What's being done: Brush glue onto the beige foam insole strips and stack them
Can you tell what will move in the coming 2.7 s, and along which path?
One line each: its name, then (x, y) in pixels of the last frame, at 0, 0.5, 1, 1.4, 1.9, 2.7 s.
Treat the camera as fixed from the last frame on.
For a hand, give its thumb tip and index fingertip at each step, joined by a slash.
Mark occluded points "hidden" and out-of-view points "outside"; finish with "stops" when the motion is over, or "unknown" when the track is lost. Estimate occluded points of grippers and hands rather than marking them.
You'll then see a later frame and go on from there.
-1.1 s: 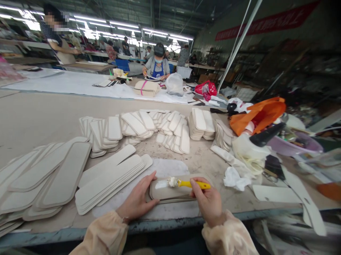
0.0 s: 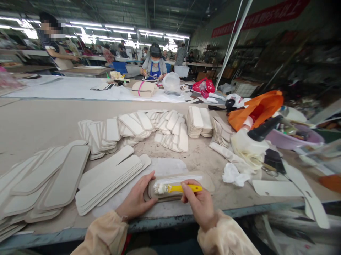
yellow-handled glue brush: (178, 188) (201, 186) (227, 183) (227, 179) (227, 177) (185, 186)
right hand: (184, 185)/(182, 186) (203, 180)/(202, 185) (230, 177)/(228, 183) (234, 174)/(231, 178) (235, 174)/(232, 176) (187, 185)/(185, 185)

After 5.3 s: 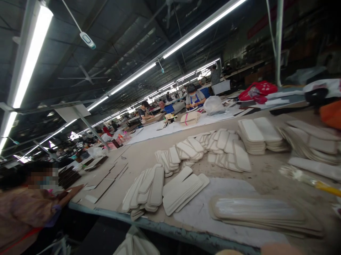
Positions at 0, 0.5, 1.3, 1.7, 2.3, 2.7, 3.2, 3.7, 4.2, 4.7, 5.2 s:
yellow-handled glue brush: hidden hidden (325, 192) (319, 188) (315, 191) (305, 192) (288, 193) (286, 195) (279, 192) (288, 198) (303, 193)
beige foam insole strip: (258, 210) (258, 210) (258, 210) (258, 210) (258, 210) (258, 210) (258, 210) (258, 210) (258, 210) (258, 210) (251, 203)
off-white foam strip: (181, 191) (181, 191) (181, 191) (178, 183) (257, 208) (253, 203) (245, 205) (245, 205) (242, 205) (244, 205) (247, 202)

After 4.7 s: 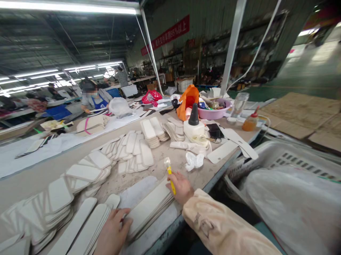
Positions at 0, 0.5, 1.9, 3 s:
yellow-handled glue brush: (171, 176) (175, 169) (187, 166) (183, 166)
beige foam insole strip: (150, 206) (150, 204) (168, 220) (163, 223)
off-white foam strip: (150, 205) (150, 203) (166, 213) (162, 218)
left hand: (129, 216)/(130, 211) (128, 219)/(126, 215) (156, 243)/(155, 229) (156, 252)/(153, 235)
right hand: (168, 185)/(167, 181) (171, 181)/(173, 175) (178, 171)/(185, 167) (176, 173)/(183, 167)

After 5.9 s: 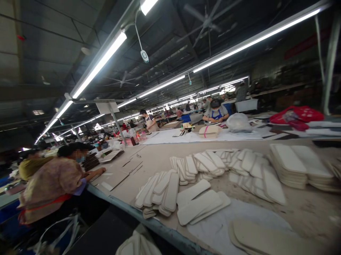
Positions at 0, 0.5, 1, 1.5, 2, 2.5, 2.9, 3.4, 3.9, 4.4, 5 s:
yellow-handled glue brush: hidden outside (291, 242) (273, 238) outside outside (287, 252) outside (324, 251) outside outside

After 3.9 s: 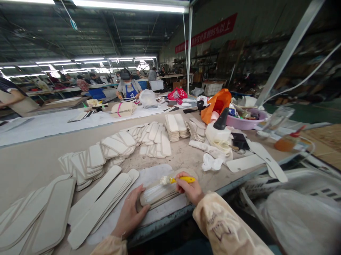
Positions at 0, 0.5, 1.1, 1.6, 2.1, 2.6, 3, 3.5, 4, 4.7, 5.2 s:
yellow-handled glue brush: (178, 180) (191, 174) (190, 174) (191, 175) (195, 176) (198, 172) (200, 174) (199, 172) (166, 190) (156, 194) (187, 173)
right hand: (176, 179)/(176, 181) (187, 173)/(187, 176) (188, 173)/(186, 174) (190, 173)/(190, 176) (193, 175)/(192, 178) (197, 171)/(196, 173) (199, 173)/(198, 176) (195, 171)/(194, 173) (163, 189)/(163, 191) (154, 193)/(154, 195) (185, 173)/(185, 173)

